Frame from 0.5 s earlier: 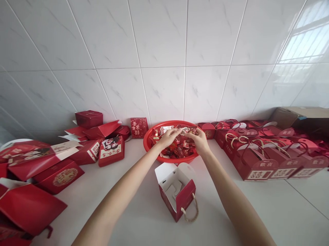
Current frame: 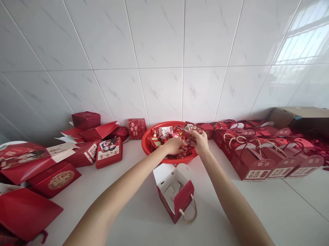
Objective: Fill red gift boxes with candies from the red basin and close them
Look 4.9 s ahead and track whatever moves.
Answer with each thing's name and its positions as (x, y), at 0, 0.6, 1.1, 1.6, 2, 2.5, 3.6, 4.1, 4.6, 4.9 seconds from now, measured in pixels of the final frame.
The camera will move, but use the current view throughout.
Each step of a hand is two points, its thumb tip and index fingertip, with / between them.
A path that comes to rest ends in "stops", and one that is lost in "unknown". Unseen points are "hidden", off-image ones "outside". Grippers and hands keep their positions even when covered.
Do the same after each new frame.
red gift box with rope handles: (174, 195) (174, 195) (174, 195) (174, 195) (174, 195) (179, 199) (170, 202) (170, 201) (171, 204) (170, 204)
bunch of dark red candy packets: (191, 131) (190, 131) (192, 131) (191, 132) (195, 132) (176, 176) (168, 199) (166, 196) hidden hidden
small red wrapped candy: hidden (171, 128) (171, 136) (163, 138) (172, 198) hidden hidden hidden hidden hidden
left hand: (183, 150)/(185, 149) (179, 131)/(175, 125) (173, 141)/(177, 140) (170, 138)/(165, 141) (166, 168)/(161, 173) (160, 207)/(170, 175) (155, 212)/(164, 185) (160, 217)/(158, 188) (172, 204)/(170, 201) (169, 201)/(165, 192)
right hand: (188, 130)/(194, 130) (187, 130)/(189, 131) (190, 129)/(194, 130) (190, 130)/(191, 131) (188, 134)/(191, 134) (178, 179)/(178, 178) (179, 199)/(168, 193) (184, 196)/(181, 177) (182, 184)/(177, 168) (179, 191)/(178, 181)

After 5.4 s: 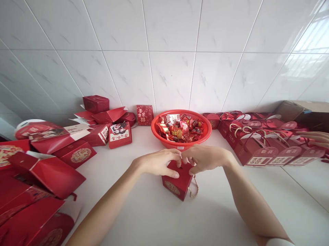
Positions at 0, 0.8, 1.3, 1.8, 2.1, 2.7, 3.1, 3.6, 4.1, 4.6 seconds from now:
red gift box with rope handles: (178, 179) (173, 174) (172, 172) (172, 170) (181, 168) (183, 171) (186, 173) (189, 171) (190, 172) (189, 165)
left hand: (179, 177)/(180, 171) (177, 170)/(168, 168) (174, 167)/(168, 167) (177, 158)/(174, 151) (177, 138)/(183, 129) (184, 157)/(179, 149) (182, 163)/(180, 159) (185, 164)/(178, 162) (185, 162)/(186, 162) (193, 166)/(188, 148)
right hand: (191, 174)/(186, 168) (188, 166)/(186, 166) (186, 163)/(186, 159) (181, 150)/(184, 148) (179, 150)/(182, 149) (184, 149)/(184, 147) (183, 154)/(183, 151) (182, 152)/(185, 148) (182, 156)/(180, 153) (189, 148)/(190, 147)

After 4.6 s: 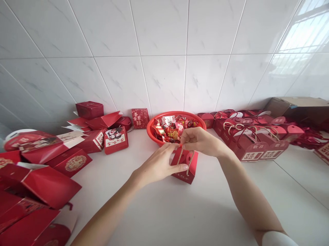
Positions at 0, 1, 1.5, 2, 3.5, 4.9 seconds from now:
red gift box with rope handles: (185, 165) outside (315, 154) (294, 150) stops
red gift box with oval window: (50, 186) hidden hidden hidden (48, 187) (149, 182)
left hand: (189, 166)/(184, 149) (208, 206)/(201, 205) (206, 203)/(201, 203) (207, 204)/(202, 204) (44, 160)/(36, 162) (147, 162)/(161, 148)
right hand: (184, 148)/(184, 147) outside unknown

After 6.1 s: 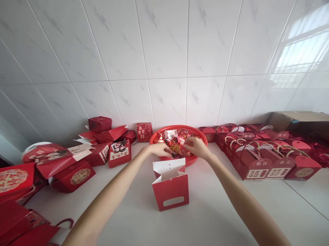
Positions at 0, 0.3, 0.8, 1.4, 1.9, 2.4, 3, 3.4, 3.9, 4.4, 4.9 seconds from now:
red and gold snack packet: (175, 146) (175, 146) (175, 146) (177, 142) (181, 136) (187, 134) (188, 137) (190, 136) stops
left hand: (174, 157)/(171, 158) (173, 162)/(176, 158) (176, 162)/(175, 160) (178, 163)/(177, 160) (179, 160)/(177, 157) (177, 133)/(176, 136) (175, 140)/(177, 134) (172, 143)/(180, 135) (170, 137)/(175, 133) (174, 155)/(176, 149) (176, 158)/(177, 156)
right hand: (184, 148)/(186, 148) (182, 159)/(182, 153) (186, 149)/(182, 149) (183, 146)/(183, 147) (186, 135)/(188, 137) (192, 132)/(193, 134) (192, 131)/(193, 133) (195, 130)/(196, 133) stops

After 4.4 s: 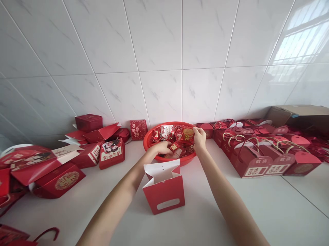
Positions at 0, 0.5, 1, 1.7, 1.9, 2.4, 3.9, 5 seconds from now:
left hand: (169, 153)/(172, 147) (171, 157)/(173, 155) (176, 140)/(173, 138) unknown

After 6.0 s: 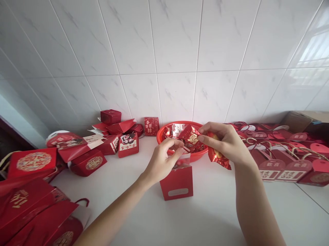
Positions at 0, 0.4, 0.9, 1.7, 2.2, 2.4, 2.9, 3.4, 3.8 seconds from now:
red gift box with oval window: (177, 180) (177, 180) (185, 175) (185, 173) stops
red and gold snack packet: (218, 152) (218, 157) (206, 156) (194, 143) (188, 136) (187, 136) (187, 145) (188, 142) (183, 148)
small dark red candy packet: (192, 139) (187, 147) (185, 151) hidden hidden hidden hidden hidden hidden
left hand: (184, 147)/(184, 147) (172, 164)/(174, 165) (179, 166)/(180, 161) (180, 167)/(188, 154) (184, 148)/(186, 158) (179, 142)/(180, 154) (177, 138)/(168, 151) (175, 135)/(163, 146) (176, 136)/(167, 148)
right hand: (197, 137)/(200, 139) (194, 147)/(195, 148) (194, 149)/(191, 152) (200, 118)/(198, 135) (194, 122)/(187, 130) (190, 127)/(190, 130) (192, 133)/(190, 134) (192, 127)/(198, 133) (185, 143)/(182, 136)

